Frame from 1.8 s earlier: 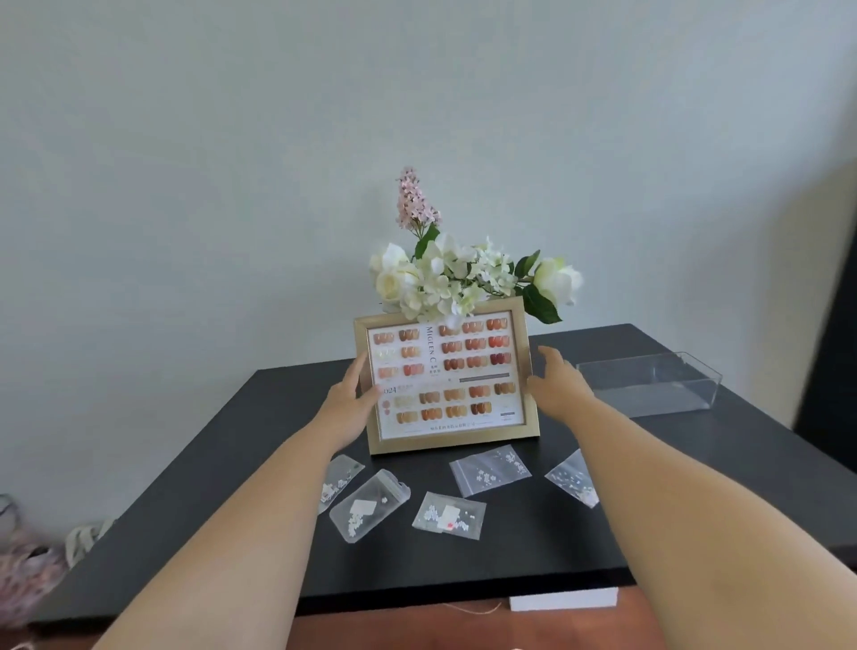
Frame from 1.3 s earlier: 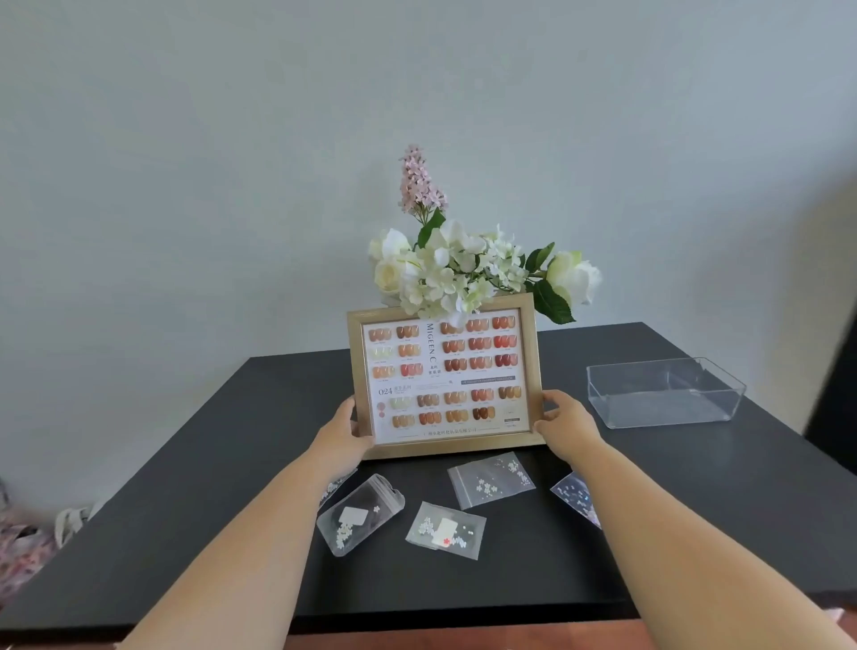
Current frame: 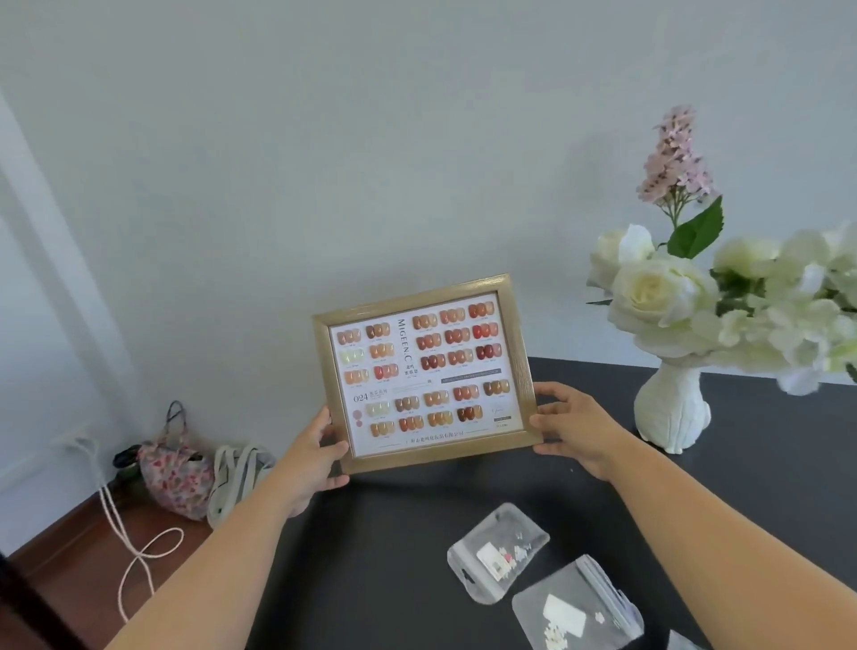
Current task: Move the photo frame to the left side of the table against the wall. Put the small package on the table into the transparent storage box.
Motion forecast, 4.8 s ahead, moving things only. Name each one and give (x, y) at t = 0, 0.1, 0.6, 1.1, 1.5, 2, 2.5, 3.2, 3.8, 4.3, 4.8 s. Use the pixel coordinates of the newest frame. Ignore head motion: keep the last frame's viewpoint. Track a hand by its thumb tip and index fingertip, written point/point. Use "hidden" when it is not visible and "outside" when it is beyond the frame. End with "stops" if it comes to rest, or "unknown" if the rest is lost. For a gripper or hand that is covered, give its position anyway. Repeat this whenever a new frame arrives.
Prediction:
gold photo frame with nail color chart: (426, 375) (433, 367) (453, 335) (475, 324) stops
left hand: (350, 443)/(341, 401) (360, 429)/(349, 385) (400, 372)/(382, 334) (420, 360)/(405, 325) (424, 359)/(405, 331) (418, 357)/(416, 335) (418, 356)/(416, 331) (418, 362)/(408, 336) (415, 375)/(401, 351) (430, 402)/(424, 377) (457, 459)/(466, 444)
right hand: (526, 418)/(523, 390) (525, 404)/(524, 378) (528, 378)/(530, 356) (543, 373)/(545, 351) (544, 368)/(549, 347) (543, 362)/(549, 341) (542, 360)/(547, 339) (544, 367)/(551, 346) (552, 376)/(568, 348) (561, 397)/(567, 373) (579, 448)/(568, 432)

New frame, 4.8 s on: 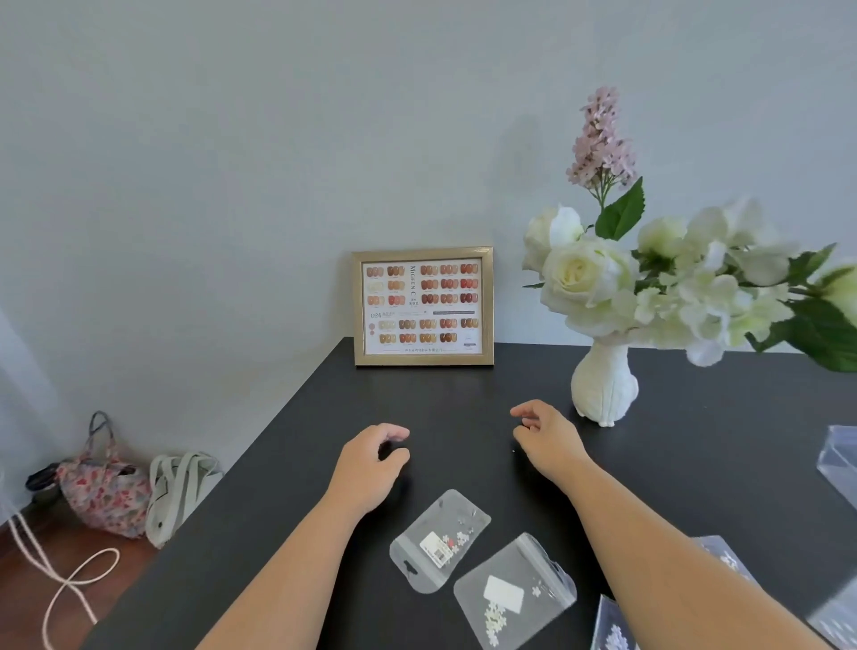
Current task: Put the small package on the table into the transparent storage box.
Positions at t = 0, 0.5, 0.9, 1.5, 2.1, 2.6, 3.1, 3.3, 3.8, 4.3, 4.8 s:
small clear pouch of mixed charms: (441, 540) (441, 540) (446, 530) (446, 503) (821, 493) outside outside outside hidden hidden hidden
clear pouch of white charms: (514, 592) (514, 592) (507, 590) (581, 513) outside outside outside outside hidden hidden hidden
small zip bag of silver beads: (723, 558) (723, 558) (723, 558) (723, 558) (723, 558) (723, 558) (723, 558) (723, 558) (723, 558) (741, 600) (769, 595)
zip bag of colorful sequins: (838, 619) (838, 619) (838, 619) (838, 619) (838, 619) (838, 619) (838, 619) (838, 619) (838, 619) outside outside
left hand: (402, 451)/(411, 435) (421, 502)/(424, 484) (456, 568)/(436, 497) (449, 541)/(434, 487) (816, 503)/(827, 477) outside outside outside (770, 573)/(763, 535) (705, 617)/(680, 545) (697, 562)/(726, 526)
right hand: (521, 430)/(511, 414) (511, 483)/(509, 486) (510, 619)/(504, 538) (602, 527)/(603, 519) outside outside outside outside outside outside/(855, 554) outside

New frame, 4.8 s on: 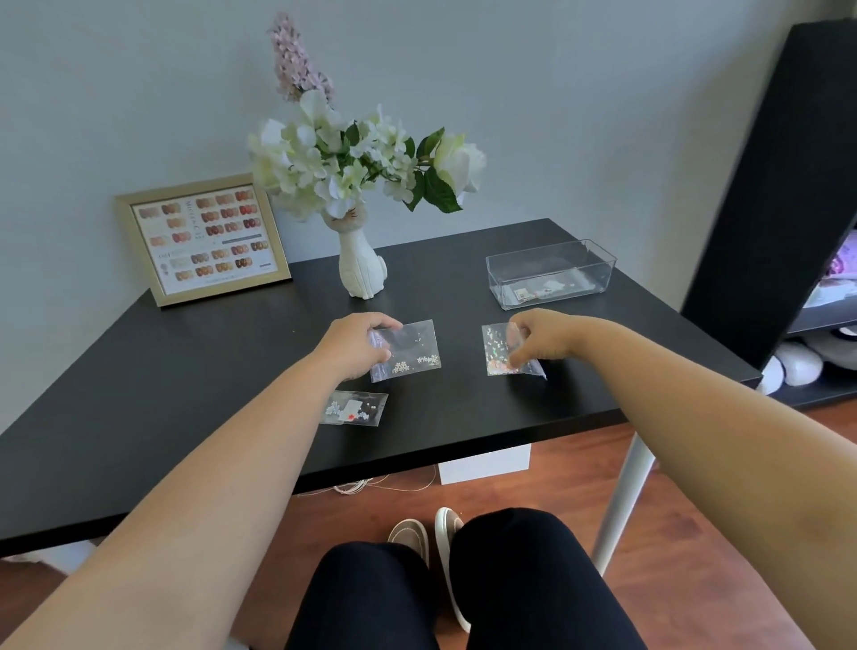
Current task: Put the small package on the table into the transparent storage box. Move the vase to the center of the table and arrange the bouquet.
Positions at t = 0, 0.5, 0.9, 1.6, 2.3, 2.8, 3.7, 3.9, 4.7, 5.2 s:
small zip bag of silver beads: (407, 350) (453, 311) (503, 237) (525, 272) hidden hidden hidden hidden hidden hidden
zip bag of colorful sequins: (510, 350) (557, 305) (585, 245) (546, 266) hidden hidden hidden hidden hidden hidden
small clear bag with white and red charms: (354, 409) (354, 409) (354, 409) (354, 409) (354, 409) (352, 413) (454, 291) (490, 249) (532, 291) (532, 291)
left hand: (386, 352)/(402, 326) (440, 309)/(446, 287) (470, 239)/(492, 225) (501, 257)/(517, 249) (426, 332)/(431, 318) (358, 436)/(361, 396) (459, 297)/(456, 278) (480, 272)/(496, 241) (516, 277)/(510, 258) (514, 305)/(497, 263)
right hand: (510, 369)/(518, 353) (536, 289)/(537, 303) (609, 234)/(575, 244) (579, 249)/(553, 254) (549, 284)/(536, 266) (526, 320)/(521, 278) (548, 311)/(547, 270) (563, 302)/(566, 264) (572, 300)/(581, 265) (576, 303)/(583, 266)

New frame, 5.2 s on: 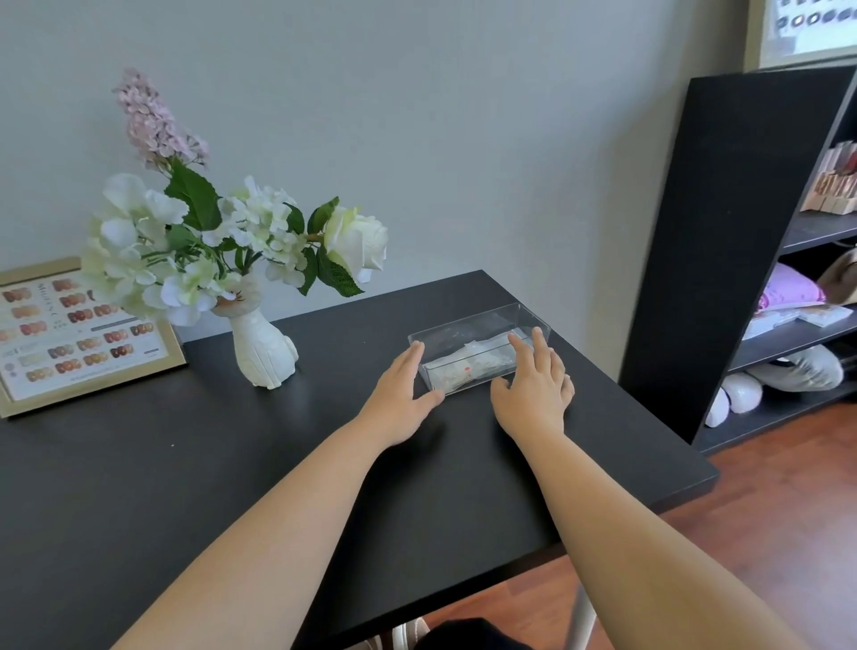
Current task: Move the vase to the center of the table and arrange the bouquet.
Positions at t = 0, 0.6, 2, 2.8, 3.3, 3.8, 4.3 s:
white vase with flower bouquet: (258, 336) (258, 336) (258, 336) (258, 336) (259, 348) (255, 316) (262, 322)
left hand: (439, 391)/(418, 341) (278, 468)/(276, 432) (239, 405)/(239, 379) (234, 389)/(233, 366) (258, 357)/(242, 337) (250, 327)/(235, 306) (257, 332)/(245, 313)
right hand: (509, 384)/(512, 339) (420, 437)/(395, 404) (293, 379)/(302, 347) (298, 376)/(296, 347) (275, 372)/(290, 333) (268, 337)/(280, 303) (271, 341)/(285, 309)

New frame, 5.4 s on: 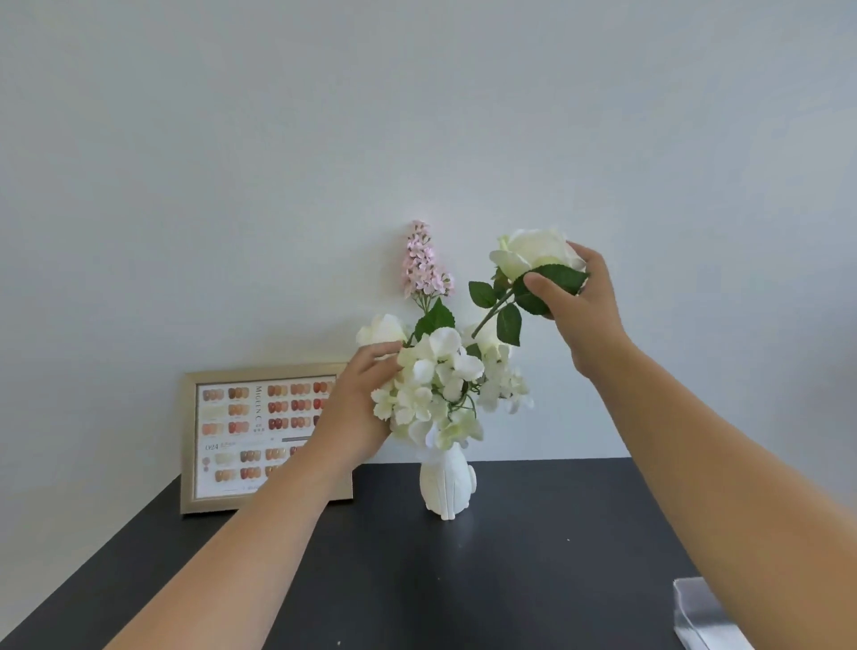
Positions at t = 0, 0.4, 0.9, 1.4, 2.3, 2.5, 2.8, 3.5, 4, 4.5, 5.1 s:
white rose with leafy stem: (537, 259) (462, 180) (467, 121) (464, 220) (429, 332) (429, 337) (437, 337) (456, 331) stops
left hand: (409, 400)/(416, 361) (425, 403)/(438, 371) (401, 407)/(406, 367) (398, 402)/(403, 366) (400, 402)/(397, 351) (396, 412)/(395, 356) (390, 405)/(389, 364) (394, 412)/(395, 368) (395, 401)/(394, 363) (406, 374)/(404, 345) (400, 379)/(403, 348)
right hand: (527, 279)/(558, 247) (456, 204)/(484, 165) (466, 157)/(496, 122) (459, 237)/(488, 207) (453, 338)/(434, 317) (453, 355)/(434, 322) (455, 352)/(432, 311) (470, 312)/(453, 293) (443, 410)/(423, 374) (422, 343)/(419, 313) (451, 388)/(441, 357)

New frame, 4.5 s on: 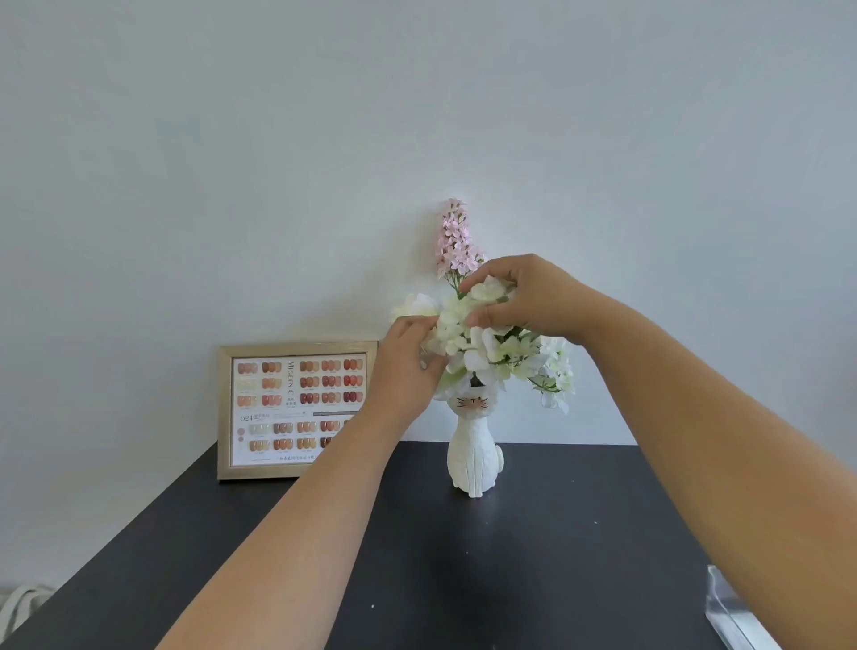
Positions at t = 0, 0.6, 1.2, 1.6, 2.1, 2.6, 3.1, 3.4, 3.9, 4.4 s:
left hand: (443, 353)/(440, 324) (436, 357)/(440, 327) (466, 362)/(461, 323) (477, 369)/(467, 331) (408, 306)/(408, 289) (426, 312)/(424, 287) (452, 323)/(461, 310) (425, 301)/(432, 287) (430, 309)/(431, 293) (438, 312)/(442, 297)
right hand: (464, 322)/(461, 292) (489, 368)/(480, 336) (552, 352)/(558, 323) (542, 348)/(535, 339) (576, 310)/(570, 300) (539, 331)/(532, 317) (538, 335)/(524, 324) (535, 285)/(523, 277) (467, 293)/(478, 294) (469, 301)/(463, 301)

